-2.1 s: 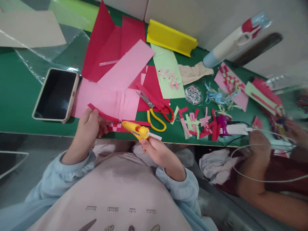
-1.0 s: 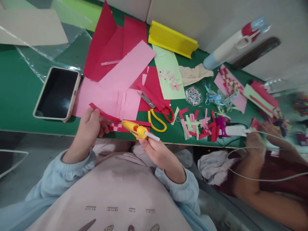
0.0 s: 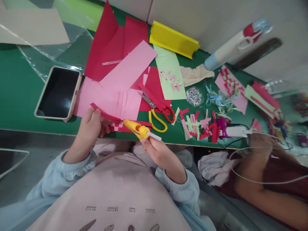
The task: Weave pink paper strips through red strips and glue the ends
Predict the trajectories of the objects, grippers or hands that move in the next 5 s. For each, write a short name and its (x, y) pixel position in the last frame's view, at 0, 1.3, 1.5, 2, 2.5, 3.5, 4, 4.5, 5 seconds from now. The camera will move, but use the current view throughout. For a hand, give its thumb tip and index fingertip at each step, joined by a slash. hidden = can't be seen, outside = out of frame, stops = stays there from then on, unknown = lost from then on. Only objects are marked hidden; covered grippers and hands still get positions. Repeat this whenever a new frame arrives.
right hand: (143, 138)/(144, 148) (143, 138)/(140, 142) (143, 138)/(141, 144) (142, 138)/(143, 146) (141, 140)/(140, 143) (140, 143)/(140, 146) (140, 141)/(137, 139) (140, 137)/(142, 143) (141, 137)/(141, 141)

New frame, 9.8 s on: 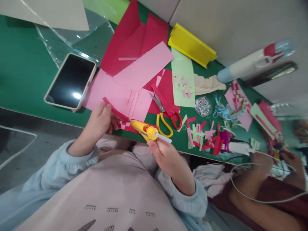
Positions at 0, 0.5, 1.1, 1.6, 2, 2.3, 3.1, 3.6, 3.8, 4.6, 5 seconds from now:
yellow hot glue gun: (145, 130) (144, 129) (145, 131) (145, 133) (138, 139) (135, 140) (135, 139) (135, 138) (136, 139) (150, 133) (157, 130)
right hand: (150, 139)/(148, 144) (150, 138)/(147, 143) (150, 140)/(149, 148) (149, 142)/(146, 143) (143, 150)/(141, 142) (143, 152)/(140, 150) (142, 152)/(140, 150) (144, 150)/(141, 149) (143, 150)/(141, 150) (155, 143)/(152, 151) (161, 137)/(153, 149)

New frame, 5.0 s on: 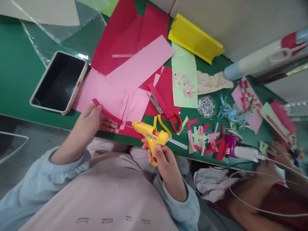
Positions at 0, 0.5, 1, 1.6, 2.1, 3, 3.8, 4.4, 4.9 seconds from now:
yellow hot glue gun: (152, 135) (144, 134) (144, 134) (144, 135) (145, 135) (144, 136) (141, 137) (140, 135) (137, 135)
right hand: (155, 143)/(147, 156) (145, 142)/(141, 152) (146, 141)/(143, 154) (146, 142)/(143, 154) (146, 141)/(141, 152) (145, 144)/(141, 150) (141, 146)/(141, 148) (140, 145)/(142, 150) (137, 142)/(141, 148)

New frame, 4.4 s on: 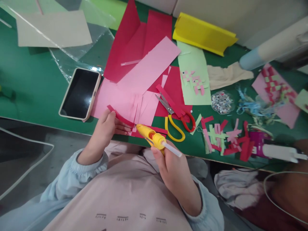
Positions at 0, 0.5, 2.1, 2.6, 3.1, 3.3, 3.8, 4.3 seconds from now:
yellow hot glue gun: (152, 137) (150, 136) (183, 148) (182, 155) (182, 158) (180, 163) stops
left hand: (118, 113)/(118, 115) (119, 112)/(118, 115) (113, 106)/(123, 117) unknown
right hand: (154, 146)/(155, 151) (151, 143)/(155, 149) (198, 155)/(176, 162) (201, 166)/(175, 165) (199, 170)/(176, 171) (198, 174)/(176, 170) (199, 176)/(176, 176) (198, 177)/(175, 173)

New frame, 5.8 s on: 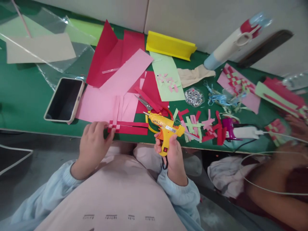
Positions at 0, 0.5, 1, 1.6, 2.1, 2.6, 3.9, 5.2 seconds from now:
yellow hot glue gun: (166, 126) (165, 128) (166, 128) (132, 121) (131, 123) (130, 122) (132, 117) (119, 109)
red and pink woven paper strips: (116, 126) (115, 126) (119, 124) (119, 127) (119, 129) (119, 130) (113, 130) (111, 130)
left hand: (114, 130)/(111, 127) (119, 128)/(110, 123) (117, 125)/(114, 117) (118, 142)/(120, 134) (118, 143)/(120, 133) (116, 142)/(121, 132) (108, 144)/(115, 139) (118, 143)/(120, 147)
right hand: (174, 133)/(157, 137) (172, 133)/(156, 138) (173, 134)/(156, 138) (135, 124)/(128, 132) (135, 127)/(127, 136) (134, 126)/(126, 135) (137, 120)/(127, 132) (121, 112)/(119, 122)

